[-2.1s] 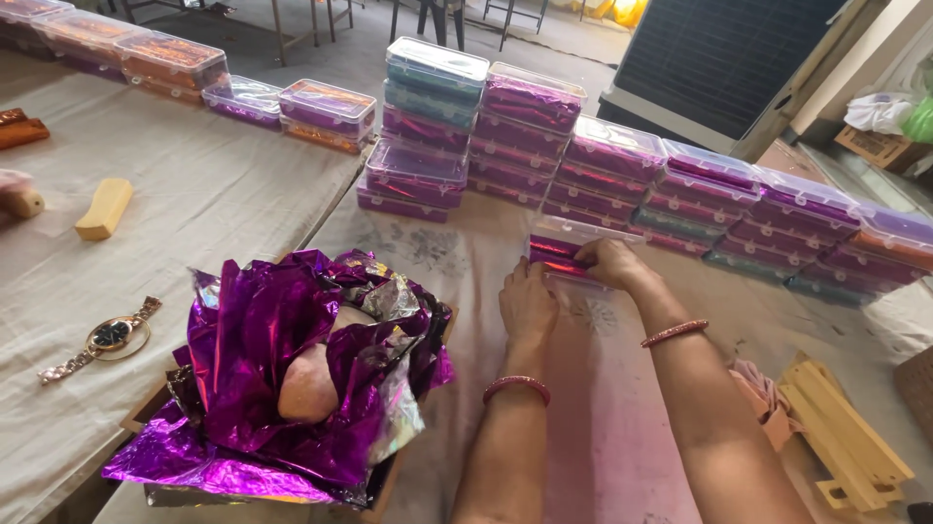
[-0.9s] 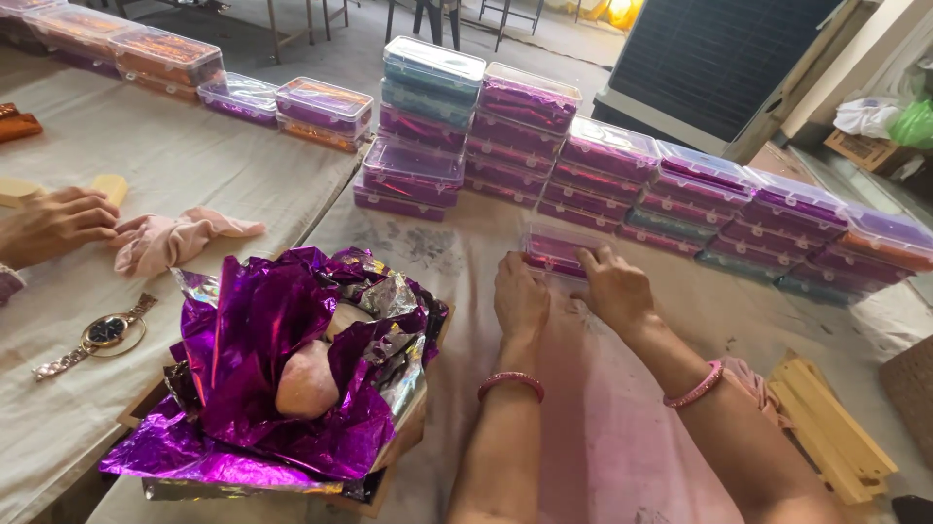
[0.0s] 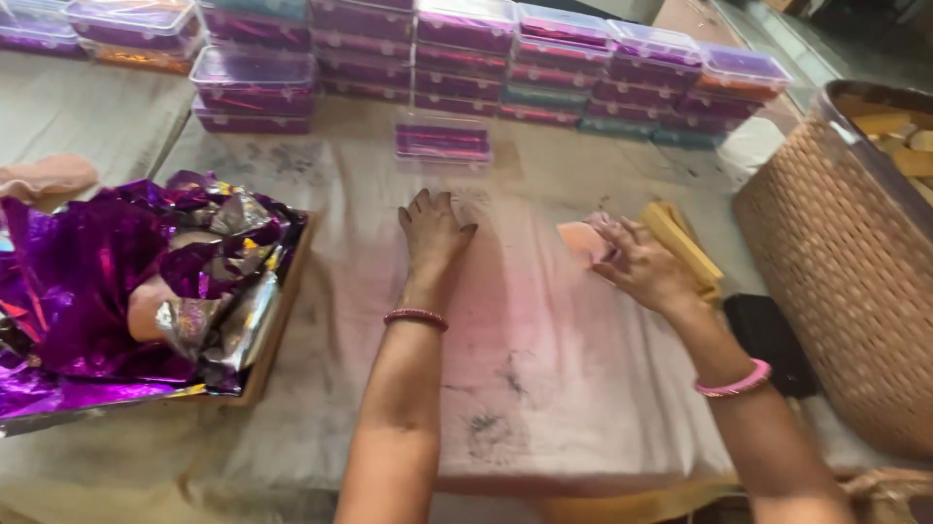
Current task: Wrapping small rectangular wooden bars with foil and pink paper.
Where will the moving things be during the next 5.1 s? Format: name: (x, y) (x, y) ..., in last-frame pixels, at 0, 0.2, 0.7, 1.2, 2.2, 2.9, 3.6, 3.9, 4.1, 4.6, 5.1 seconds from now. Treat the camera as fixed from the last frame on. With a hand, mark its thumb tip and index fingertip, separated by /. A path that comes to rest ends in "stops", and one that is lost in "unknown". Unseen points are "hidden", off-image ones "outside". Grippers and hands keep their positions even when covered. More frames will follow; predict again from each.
pink cloth: (592, 240) (573, 247) (619, 261) (619, 261) (611, 244) (578, 241) (523, 275) (587, 267) (542, 276) (588, 270) (596, 276)
slotted wooden bar: hidden hidden hidden hidden (544, 300) (510, 237) (538, 237) (537, 273) (545, 236) (538, 264) (550, 267)
left hand: (471, 228)/(445, 196) (489, 242)/(473, 205) (506, 262)/(497, 237) (521, 278)/(513, 249) (537, 325)/(549, 259) (505, 233)/(506, 223) (499, 217)/(551, 236) (523, 234)/(547, 248) (509, 227)/(543, 236) (551, 268)/(545, 247) (562, 281)/(555, 255)
right hand: (594, 269)/(603, 223) (567, 257)/(574, 234) (705, 241)/(738, 222) (700, 274)/(711, 255) (594, 248)/(611, 248) (581, 265)/(581, 243) (511, 307)/(513, 292) (570, 257)/(587, 242) (533, 294)/(535, 287) (582, 254)/(595, 254) (587, 262)/(593, 238)

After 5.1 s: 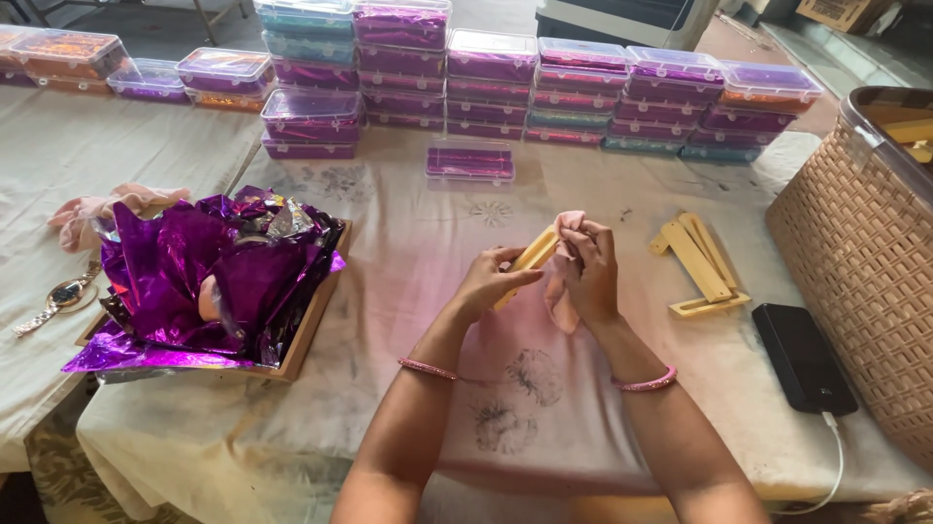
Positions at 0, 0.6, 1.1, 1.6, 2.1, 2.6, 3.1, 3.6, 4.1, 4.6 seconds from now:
pink cloth: (566, 262) (550, 265) (545, 235) (531, 255) (514, 262) (512, 257) (529, 234) (558, 252) (548, 259) (527, 244)
slotted wooden bar: (529, 262) (514, 250) (509, 278) (527, 234) (517, 227) (509, 252) (508, 288) (528, 265) (522, 274) (513, 291)
left hand: (540, 272)/(534, 252) (524, 257)/(525, 256) (518, 249)/(527, 255) (504, 240)/(514, 251) (501, 234)/(519, 246) (498, 242)/(513, 234) (516, 252)/(526, 249) (534, 260)/(533, 249) (529, 256)/(537, 248) (513, 250)/(529, 243)
right hand: (560, 252)/(562, 230) (556, 247)/(554, 231) (538, 255)/(538, 236) (515, 283)/(512, 270) (501, 294)/(507, 286) (517, 272)/(523, 259) (530, 266)/(529, 249) (568, 253)/(567, 230) (558, 254)/(543, 226) (519, 283)/(506, 256)

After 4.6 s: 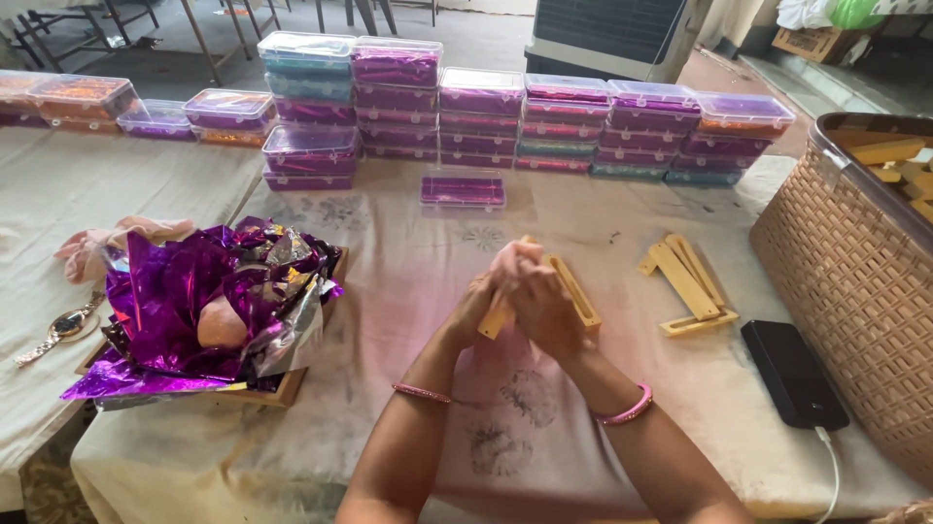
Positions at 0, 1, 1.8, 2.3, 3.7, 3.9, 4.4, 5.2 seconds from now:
pink cloth: (513, 263) (512, 292) (526, 311) (494, 268) (466, 283) (508, 256) (532, 274) (534, 244)
slotted wooden bar: (500, 309) (463, 271) (463, 271) (463, 271) (463, 271) (463, 271) (468, 292) (509, 304)
slotted wooden bar: (576, 293) (501, 271) (502, 284) (496, 295) (504, 251) (506, 316) (477, 291) (518, 304)
left hand: (501, 270)/(517, 264) (483, 262)/(495, 251) (502, 270)/(512, 253) (494, 268)/(505, 258) (494, 271)/(497, 247) (522, 277)/(512, 234) (464, 265)/(450, 249) (518, 277)/(522, 251)
right hand: (507, 302)/(494, 276) (498, 307)/(499, 292) (509, 301)/(506, 286) (496, 303)/(494, 265) (475, 326)/(476, 276) (518, 284)/(528, 246) (545, 276)/(533, 260) (524, 279)/(534, 241)

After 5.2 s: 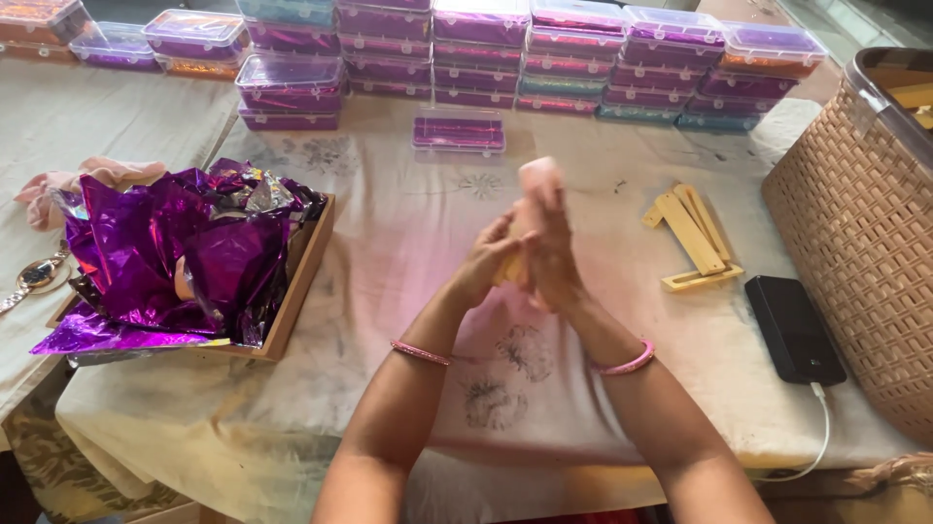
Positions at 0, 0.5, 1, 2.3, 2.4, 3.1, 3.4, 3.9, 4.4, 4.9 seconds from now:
pink cloth: (538, 196) (512, 219) (529, 221) (515, 226) (529, 216) (571, 223) (489, 230) (580, 217) (521, 227) (575, 234)
slotted wooden bar: (509, 262) (484, 197) (491, 236) (544, 243) (501, 248) (522, 244) (550, 246) (531, 249) (566, 246) (522, 246)
slotted wooden bar: (519, 262) (496, 190) (493, 226) (550, 231) (502, 239) (522, 235) (551, 233) (532, 236) (566, 232) (523, 234)
left hand: (520, 232)/(524, 203) (471, 203)/(501, 194) (494, 239)/(473, 184) (492, 257)/(471, 187) (495, 261)/(472, 187) (497, 247)/(489, 231) (492, 255)/(482, 207) (504, 266)/(497, 219) (501, 265)/(492, 196) (503, 249)/(501, 221)
right hand: (526, 235)/(537, 193) (496, 247)/(508, 206) (539, 246)/(528, 227) (485, 263)/(482, 226) (501, 255)/(498, 224) (572, 228)/(568, 216) (500, 256)/(494, 233) (601, 214)/(605, 206) (514, 263)/(492, 242) (571, 250)/(561, 222)

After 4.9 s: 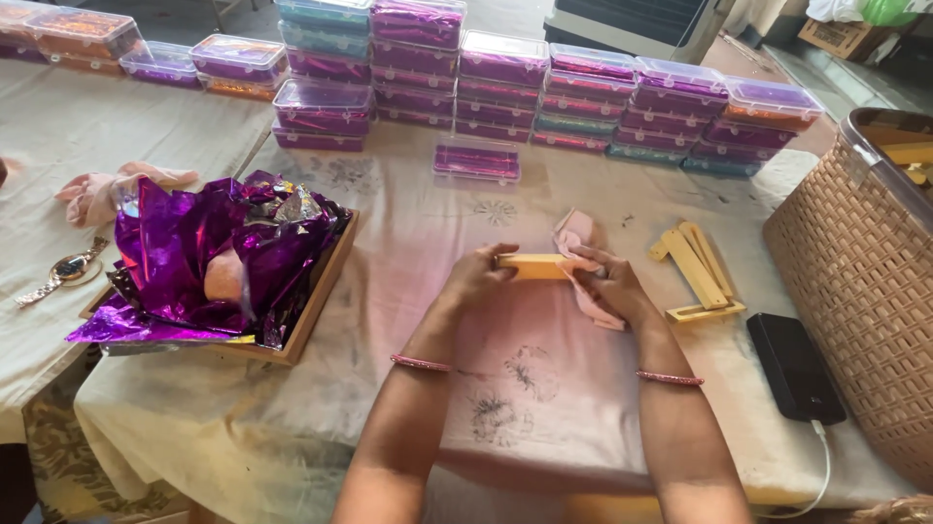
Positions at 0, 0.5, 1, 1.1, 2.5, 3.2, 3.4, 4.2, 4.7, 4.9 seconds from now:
pink cloth: (583, 262) (512, 266) (591, 263) (588, 258) (562, 251) (569, 237) (593, 256) (594, 261) (555, 246) (579, 256)
slotted wooden bar: (534, 269) (564, 270) (541, 273) (540, 272) (530, 274) (524, 273) (544, 272) (543, 269) (530, 272) (544, 268)
slotted wooden bar: (534, 259) (564, 255) (542, 261) (540, 261) (528, 262) (524, 263) (543, 260) (544, 257) (529, 260) (542, 258)
left hand: (514, 272)/(513, 245) (510, 260)/(505, 236) (514, 285)/(508, 224) (515, 286)/(507, 223) (513, 290)/(506, 220) (514, 288)/(507, 220) (516, 289)/(507, 221) (521, 284)/(512, 224) (520, 288)/(514, 218) (525, 285)/(524, 240)
right hand: (579, 278)/(570, 251) (556, 248)/(560, 230) (594, 249)/(590, 228) (589, 246)/(587, 225) (558, 278)/(549, 248) (540, 270)/(539, 245) (583, 250)/(582, 240) (597, 246)/(594, 230) (553, 274)/(551, 245) (574, 274)/(573, 243)

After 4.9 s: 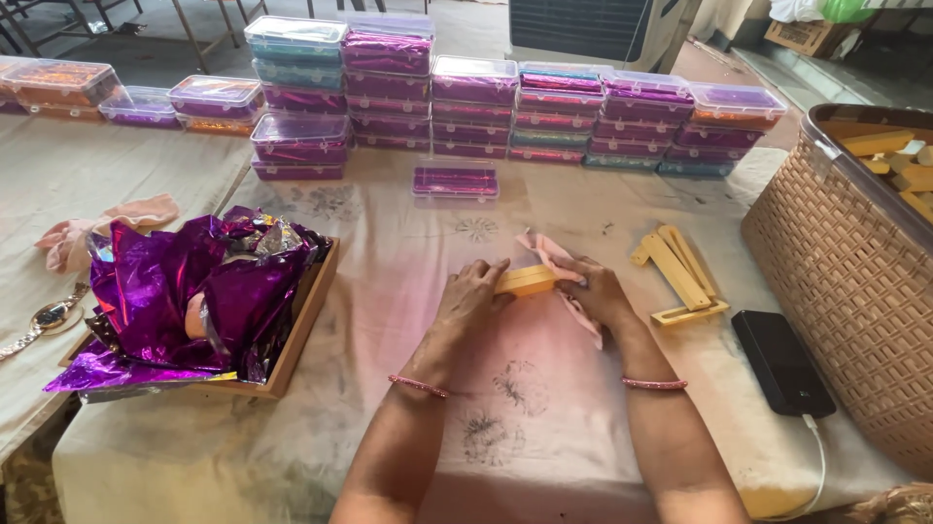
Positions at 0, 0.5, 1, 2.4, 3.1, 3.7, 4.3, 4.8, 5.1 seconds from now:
pink cloth: (561, 269) (487, 237) (560, 228) (544, 253) (543, 277) (505, 276) (485, 277) (519, 271) (523, 272)
slotted wooden bar: (528, 284) (532, 226) (566, 283) (499, 283) (500, 283) (523, 282) (545, 282) (489, 285) (492, 285)
slotted wooden bar: (525, 274) (546, 229) (575, 286) (497, 273) (499, 271) (522, 271) (545, 270) (489, 276) (491, 275)
left hand: (511, 302)/(506, 258) (510, 278)/(523, 269) (557, 296)/(562, 277) (498, 298)/(482, 273) (490, 299)/(470, 238) (488, 295)/(467, 238) (487, 291)/(479, 267) stops
right hand: (558, 287)/(555, 257) (492, 303)/(488, 263) (615, 253)/(597, 244) (533, 270)/(543, 237) (542, 267)/(542, 250) (526, 291)/(514, 293) (490, 296)/(490, 268) (520, 280)/(510, 266) (509, 281)/(516, 273)

